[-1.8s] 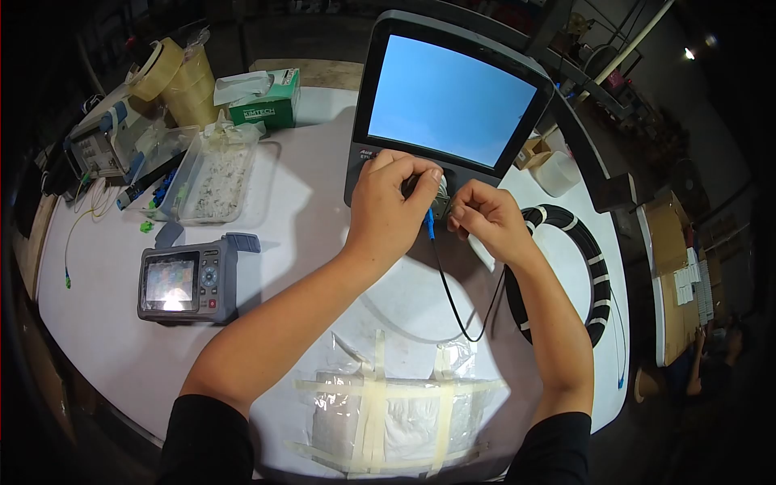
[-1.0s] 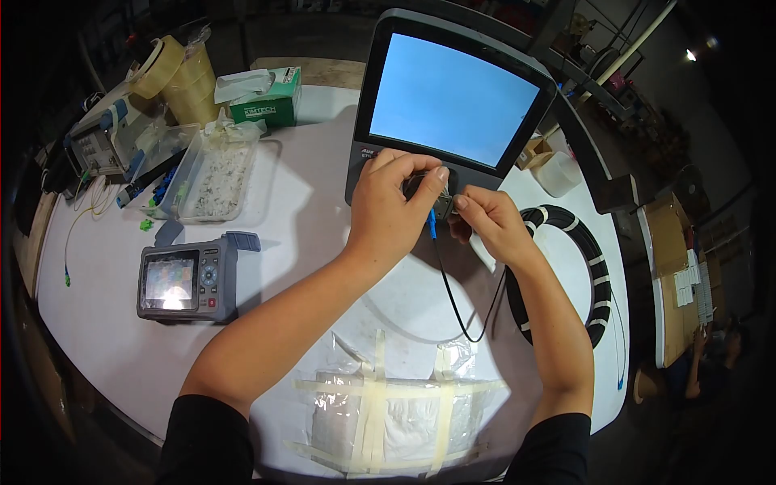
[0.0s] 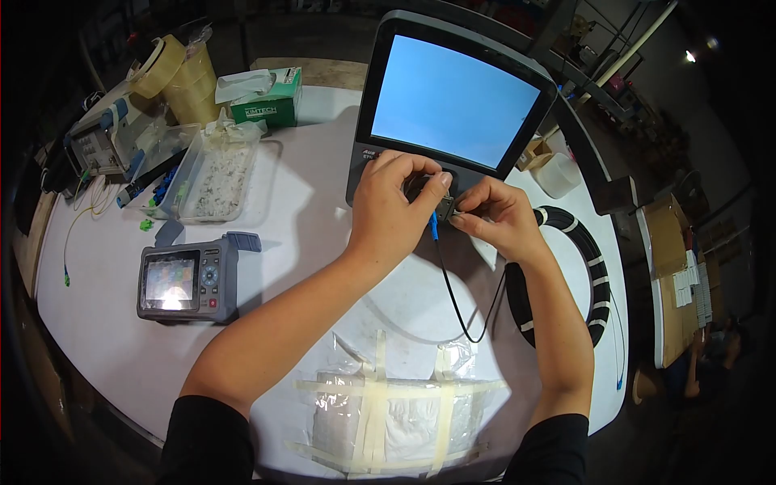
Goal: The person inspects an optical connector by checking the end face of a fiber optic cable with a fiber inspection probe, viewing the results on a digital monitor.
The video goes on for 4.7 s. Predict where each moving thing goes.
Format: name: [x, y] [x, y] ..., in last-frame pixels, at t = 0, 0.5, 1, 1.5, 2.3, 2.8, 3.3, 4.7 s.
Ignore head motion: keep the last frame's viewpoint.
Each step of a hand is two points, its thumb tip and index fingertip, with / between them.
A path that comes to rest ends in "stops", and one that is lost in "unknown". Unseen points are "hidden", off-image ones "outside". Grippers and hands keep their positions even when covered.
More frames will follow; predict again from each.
right hand: [458, 220]/[464, 209] [457, 208]/[457, 219] [458, 221]/[464, 208] [454, 223]/[464, 210] [454, 219]/[464, 209] [454, 220]/[462, 209] [454, 208]/[457, 216] [463, 198]/[461, 209]

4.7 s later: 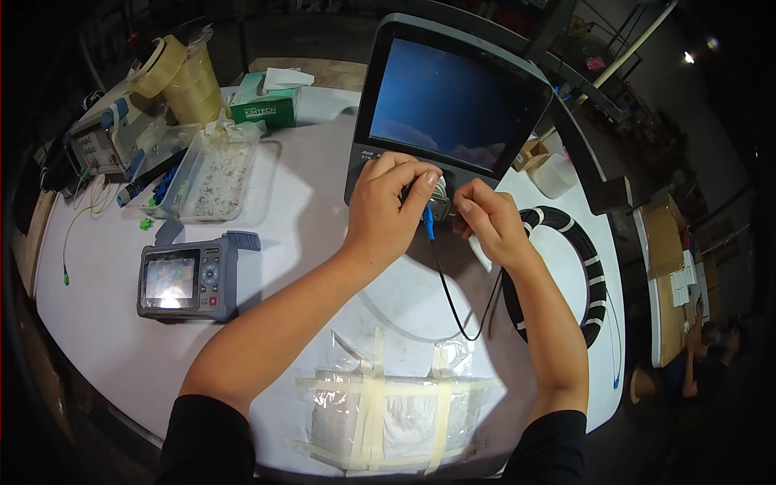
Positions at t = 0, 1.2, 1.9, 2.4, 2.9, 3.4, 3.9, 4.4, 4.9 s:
coiled black fiber optic cable with blue connectors: [554, 278] [552, 275] [537, 281] [535, 284] [532, 282] stops
left hand: [430, 177]/[431, 175] [403, 175]/[402, 167] [397, 170]/[399, 166] [398, 173]/[397, 167] [397, 172]/[397, 167] [399, 173]/[398, 167] [398, 172]/[398, 166] [354, 287]/[347, 249] [157, 306]/[133, 233]
right hand: [460, 200]/[458, 211] [410, 220]/[422, 191] [433, 390]/[430, 380] [419, 391]/[427, 395] [425, 390]/[429, 391] [423, 395]/[431, 396] [422, 391]/[432, 393] [453, 370]/[437, 361] [440, 313]/[420, 292]

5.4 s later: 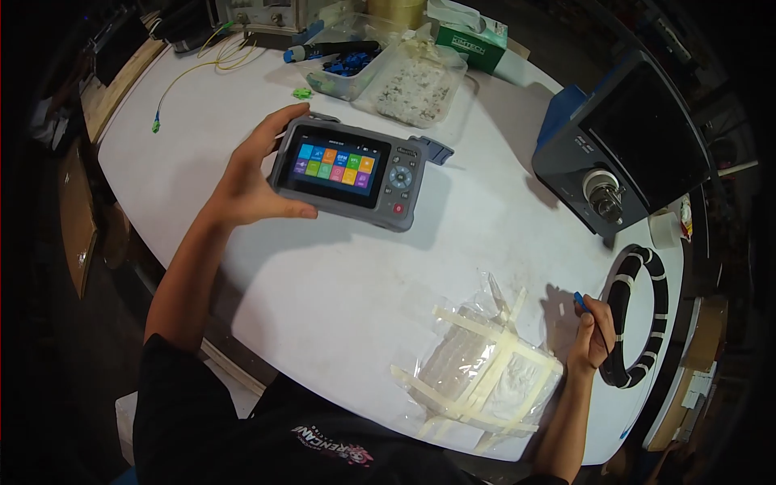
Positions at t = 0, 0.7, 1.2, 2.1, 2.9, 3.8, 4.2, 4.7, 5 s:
coiled black fiber optic cable with blue connectors: [633, 315] [639, 329] [649, 335] [653, 340] [660, 346] stops
gray handheld fiber tester with touchscreen: [347, 171] [537, 311] [546, 313] [567, 319] [578, 334] [576, 336] [572, 332] stops
left hand: [317, 218]/[303, 104] [512, 340]/[573, 284] [557, 298]/[566, 231] [643, 294]/[638, 278] [646, 328]/[646, 279] [643, 325]/[646, 285] [641, 317]/[642, 282] [649, 320]/[638, 272] [641, 311]/[638, 278]
right hand: [589, 311]/[585, 298] [625, 328]/[620, 313] [629, 322]/[610, 301] [644, 310]/[629, 306] [636, 330]/[631, 332] [624, 335]/[630, 335] [619, 341]/[623, 323] [615, 332]/[619, 317] [616, 330]/[617, 313]

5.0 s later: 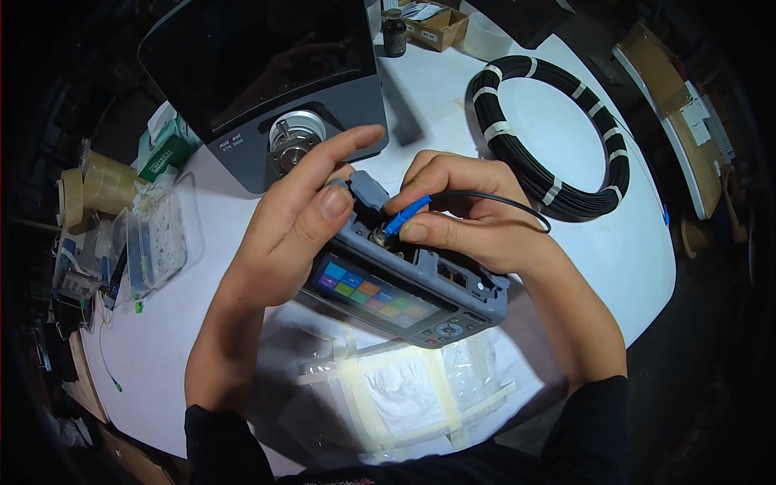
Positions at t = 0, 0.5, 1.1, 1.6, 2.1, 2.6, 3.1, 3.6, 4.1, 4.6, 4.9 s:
coiled black fiber optic cable with blue connectors: [549, 137] [546, 138] [547, 138] [542, 138] [541, 137] [538, 137] [547, 144] [547, 144] [547, 144] [548, 143] [543, 154]
gray handheld fiber tester with touchscreen: [398, 279] [395, 279] [391, 281] [346, 298] [340, 345] [339, 348] [344, 348] [338, 318] [334, 268] [327, 286] [327, 290]
left hand: [348, 190]/[372, 136] [348, 183]/[376, 141] [344, 181]/[372, 139] [257, 196]/[300, 191] [277, 245]/[315, 253] [270, 246]/[310, 252] [269, 271]/[302, 271] [242, 266]/[273, 254] [241, 238]/[266, 218] [236, 260]/[262, 226] [239, 266]/[263, 229]
right hand: [403, 238]/[391, 212] [401, 234]/[392, 213] [396, 237]/[385, 214] [512, 318]/[485, 259] [499, 161]/[487, 152] [454, 149]/[449, 144] [486, 213]/[476, 197] [433, 299]/[409, 237] [427, 249]/[421, 221] [511, 169]/[524, 141] [463, 137]/[494, 138]

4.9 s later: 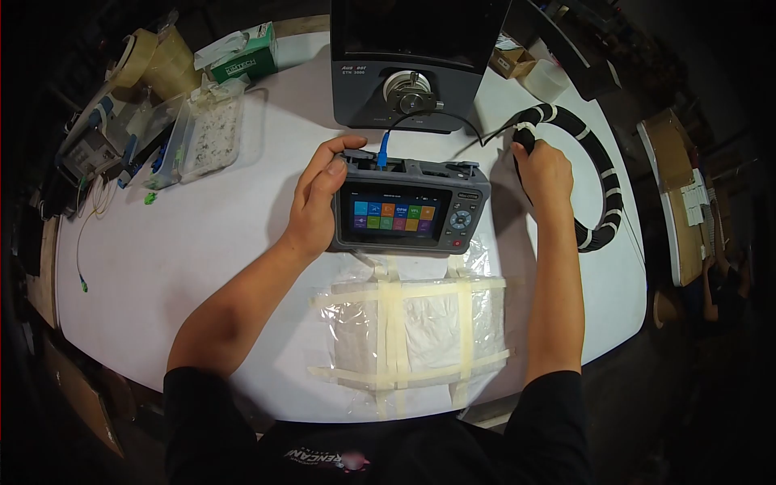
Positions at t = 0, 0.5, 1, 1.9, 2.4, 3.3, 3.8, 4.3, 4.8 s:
gray handheld fiber tester with touchscreen: [406, 211] [407, 209] [409, 209] [413, 168] [410, 162] stops
left hand: [338, 162]/[364, 145] [340, 159]/[363, 143] [341, 163]/[364, 144] [348, 115]/[366, 103] [344, 114]/[362, 101] [361, 141]/[347, 100] [368, 148]/[351, 100] stops
right hand: [516, 145]/[535, 154] [521, 166]/[534, 133] [509, 147]/[530, 121] [501, 132]/[458, 119] [495, 136]/[461, 115] [447, 167]/[487, 117] [438, 164]/[474, 122] [446, 163]/[484, 118] [440, 170]/[486, 119]

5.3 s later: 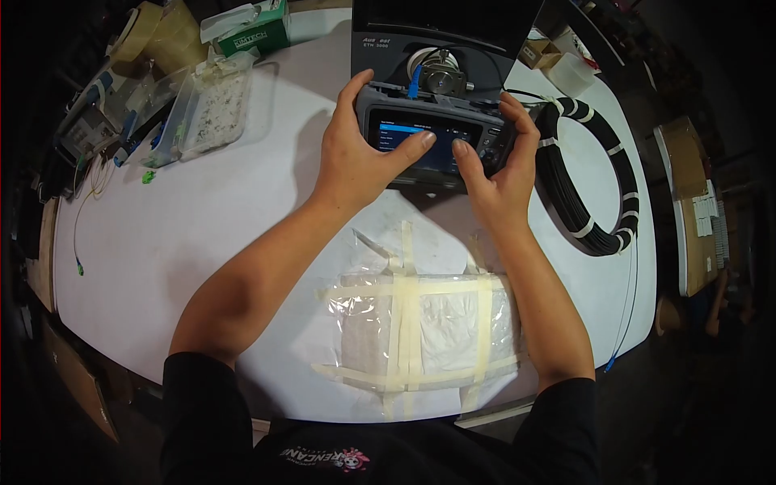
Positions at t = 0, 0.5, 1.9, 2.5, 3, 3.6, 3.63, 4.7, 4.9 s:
left hand: [422, 136]/[367, 78] [398, 139]/[375, 74] [399, 140]/[374, 73] [397, 134]/[377, 74] [365, 104]/[357, 71] [397, 133]/[372, 79] [397, 133]/[371, 79] [392, 120]/[374, 81] [394, 118]/[377, 79]
right hand: [455, 148]/[503, 106] [460, 146]/[508, 102] [451, 147]/[501, 104] [470, 141]/[502, 108] [505, 138]/[524, 103] [488, 146]/[516, 105] [488, 146]/[516, 105] [454, 170]/[446, 137] [438, 172]/[421, 142]

